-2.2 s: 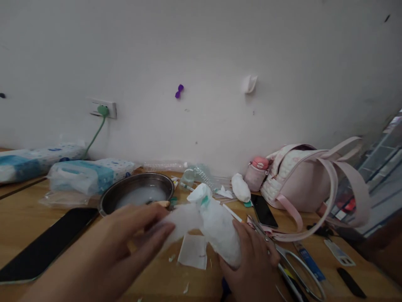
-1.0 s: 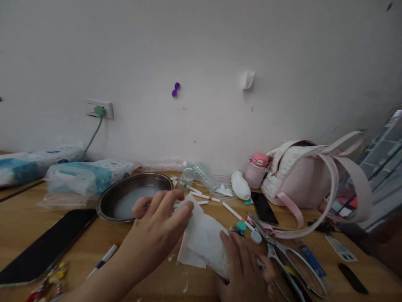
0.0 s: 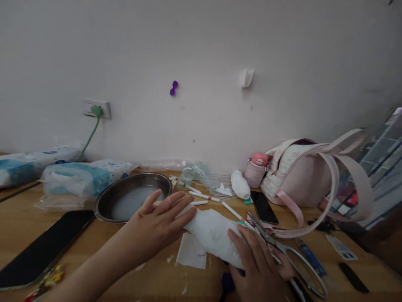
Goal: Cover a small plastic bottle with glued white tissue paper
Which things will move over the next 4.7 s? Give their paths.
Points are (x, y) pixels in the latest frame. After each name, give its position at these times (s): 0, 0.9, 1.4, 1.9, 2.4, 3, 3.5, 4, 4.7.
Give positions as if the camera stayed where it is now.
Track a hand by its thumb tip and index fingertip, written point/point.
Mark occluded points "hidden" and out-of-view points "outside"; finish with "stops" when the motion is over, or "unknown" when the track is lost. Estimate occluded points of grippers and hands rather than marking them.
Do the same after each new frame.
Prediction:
small plastic bottle covered in white tissue: (215, 235) (217, 237) (214, 238) (213, 242) (205, 271) (200, 282) (202, 283) (204, 283) (218, 236)
left hand: (189, 222)/(193, 213) (197, 234)/(202, 210) (199, 242)/(195, 217) (140, 202)/(178, 204) (178, 240)/(175, 250) (157, 256)/(165, 252) unknown
right hand: (240, 248)/(229, 233) (237, 250)/(230, 233) (242, 251)/(228, 237) (237, 255)/(234, 237) (224, 279)/(222, 250) outside/(212, 262) unknown

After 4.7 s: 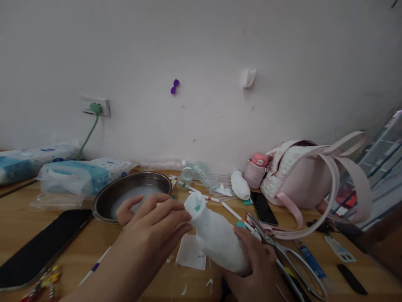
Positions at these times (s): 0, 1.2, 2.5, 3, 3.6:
small plastic bottle covered in white tissue: (218, 237) (214, 248) hidden (206, 260) (202, 264)
left hand: (187, 219)/(192, 219) (183, 232)/(189, 231) (161, 212)/(176, 217) (174, 222)/(167, 225) (170, 241)/(173, 246)
right hand: (224, 259)/(234, 235) (222, 276)/(229, 236) unknown

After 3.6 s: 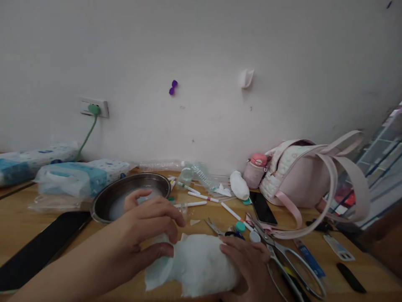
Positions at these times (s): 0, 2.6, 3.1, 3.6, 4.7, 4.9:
small plastic bottle covered in white tissue: (201, 265) hidden hidden (251, 227) (208, 252) (206, 251)

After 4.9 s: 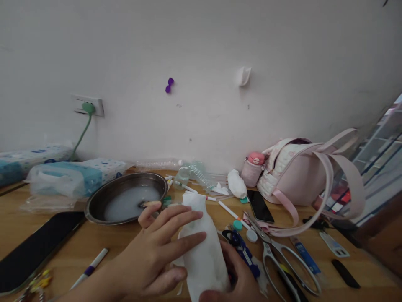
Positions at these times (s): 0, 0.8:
left hand: (185, 278)/(206, 237) (181, 297)/(204, 234)
right hand: (205, 298)/(211, 242) outside/(206, 248)

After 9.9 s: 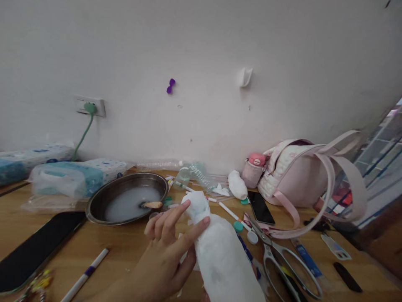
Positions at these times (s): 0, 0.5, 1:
left hand: (186, 236)/(208, 220) (191, 245)/(207, 232) (188, 248)/(213, 238)

